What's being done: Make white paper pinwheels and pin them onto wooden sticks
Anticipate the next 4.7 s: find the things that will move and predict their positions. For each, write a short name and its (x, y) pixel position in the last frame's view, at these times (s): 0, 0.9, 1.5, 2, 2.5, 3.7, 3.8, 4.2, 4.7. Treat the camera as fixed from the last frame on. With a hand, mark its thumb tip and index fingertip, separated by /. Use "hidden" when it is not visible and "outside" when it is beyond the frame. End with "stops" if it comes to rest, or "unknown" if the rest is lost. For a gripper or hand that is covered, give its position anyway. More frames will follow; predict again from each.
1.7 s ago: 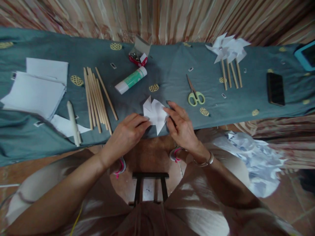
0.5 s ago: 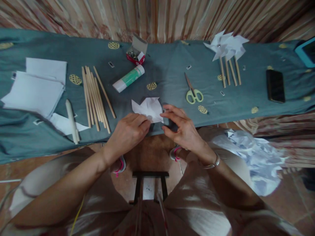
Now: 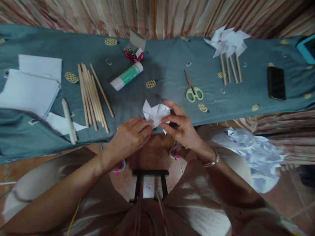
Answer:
white paper pinwheel: (156, 118) (157, 117) (157, 117) (156, 116) (156, 116) (156, 113) (155, 112) (154, 110) (152, 113)
left hand: (151, 131)/(152, 129) (151, 131)/(156, 129) (152, 131)/(157, 128) (153, 130)/(157, 129) (153, 130)/(157, 128) (148, 125)/(152, 123) (147, 123)/(150, 120) (144, 116)/(148, 116) (146, 119)/(150, 117)
right hand: (161, 126)/(159, 125) (159, 123)/(160, 124) (160, 123)/(159, 122) (159, 123)/(154, 119) (159, 124)/(154, 119) (171, 120)/(160, 113) (173, 117)/(163, 110) (167, 115)/(163, 110) (159, 117)/(156, 116)

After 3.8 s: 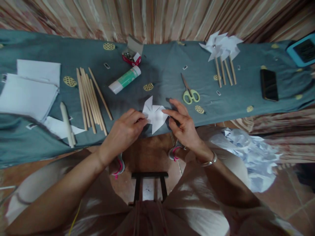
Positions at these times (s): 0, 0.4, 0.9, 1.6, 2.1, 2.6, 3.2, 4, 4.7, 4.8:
left hand: (145, 125)/(149, 123) (142, 119)/(146, 118) (144, 121)/(148, 120) (148, 127)/(152, 126) (148, 127)/(153, 127) (148, 127)/(154, 126) (150, 127)/(154, 126) (132, 117)/(139, 114) (137, 117)/(136, 120) (135, 113)/(137, 118)
right hand: (170, 119)/(160, 112) (165, 117)/(161, 113) (157, 119)/(154, 118) (156, 118)/(155, 119) (156, 118)/(155, 119) (155, 118)/(155, 119) (155, 119)/(149, 114) (155, 123)/(150, 118) (151, 115)/(148, 118) (151, 116)/(147, 118)

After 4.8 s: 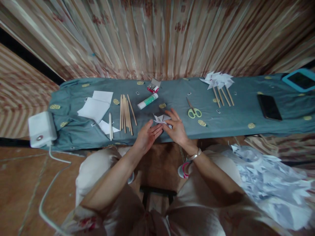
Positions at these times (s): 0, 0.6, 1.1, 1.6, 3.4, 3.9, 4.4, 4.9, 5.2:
white paper pinwheel: (162, 121) (159, 117) (162, 118) (164, 116) (166, 103) (166, 104) (165, 104) (163, 104) (152, 101)
left hand: (154, 119)/(155, 123) (159, 119)/(156, 115) (164, 119)/(159, 113) (166, 118)/(161, 113) (164, 105)/(159, 99) (164, 105)/(160, 99) (163, 105)/(159, 100) (162, 104)/(158, 99) (153, 101)/(148, 97)
right hand: (164, 124)/(161, 126) (158, 131)/(156, 121) (169, 125)/(160, 120) (173, 124)/(162, 119) (147, 91)/(148, 86) unknown

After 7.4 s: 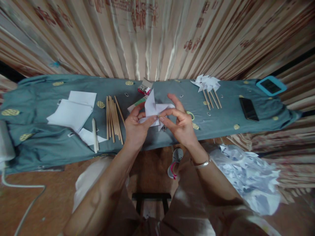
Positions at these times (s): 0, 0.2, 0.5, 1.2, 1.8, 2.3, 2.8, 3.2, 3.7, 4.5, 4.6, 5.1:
white paper pinwheel: (157, 114) (157, 114) (156, 115) (154, 111) (152, 109) (153, 109) (152, 109) (153, 110) (154, 111) (151, 111) (144, 106) (140, 107)
small metal thumbtack: (158, 117) (158, 117) (158, 117) (167, 112) (164, 113) (155, 117) (154, 116) (157, 114) (158, 115) hidden hidden hidden
left hand: (159, 116)/(149, 104) (159, 117)/(149, 104) (159, 117)/(148, 104) (154, 114)/(146, 104) (153, 112)/(146, 105) (154, 110)/(148, 106) (154, 111)/(149, 106) (157, 113)/(150, 105) (158, 113)/(151, 106) (151, 112)/(144, 106) (146, 110)/(140, 104) (142, 109)/(134, 102)
right hand: (159, 118)/(159, 117) (159, 118)/(159, 117) (158, 118)/(159, 117) (167, 113)/(167, 113) (164, 115)/(164, 114) (155, 119)/(158, 119) (155, 119)/(156, 118) (159, 116)/(159, 117) (160, 115)/(159, 116) (170, 116)/(168, 116) (171, 118)/(167, 117) (164, 120)/(161, 120)

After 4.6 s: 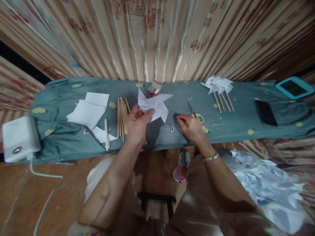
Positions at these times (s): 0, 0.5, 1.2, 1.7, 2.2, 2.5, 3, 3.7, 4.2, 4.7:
white paper pinwheel: (154, 107) (150, 108) (153, 109) (154, 108) (159, 110) (159, 110) (168, 115) (170, 118) stops
left hand: (156, 111)/(150, 106) (153, 110)/(145, 104) (156, 110)/(148, 104) (157, 111)/(150, 105) (161, 113)/(154, 106) (160, 113)/(154, 107) (170, 117)/(161, 106) (173, 121)/(164, 106) (174, 121)/(164, 106) (174, 122)/(167, 106)
right hand: (179, 120)/(175, 118) (172, 122)/(169, 121) (174, 124)/(169, 124) (166, 128)/(165, 129) (165, 129)/(165, 130) (167, 129)/(166, 131) (176, 122)/(176, 122) (173, 122)/(172, 123) stops

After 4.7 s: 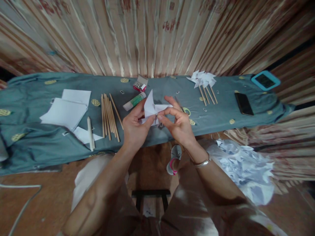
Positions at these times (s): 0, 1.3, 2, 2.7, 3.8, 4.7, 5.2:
right hand: (157, 116)/(158, 117) (155, 116)/(157, 118) (155, 115)/(163, 103) (153, 117)/(160, 103) (153, 118)/(158, 106) (153, 117)/(157, 108) (153, 118)/(155, 113)

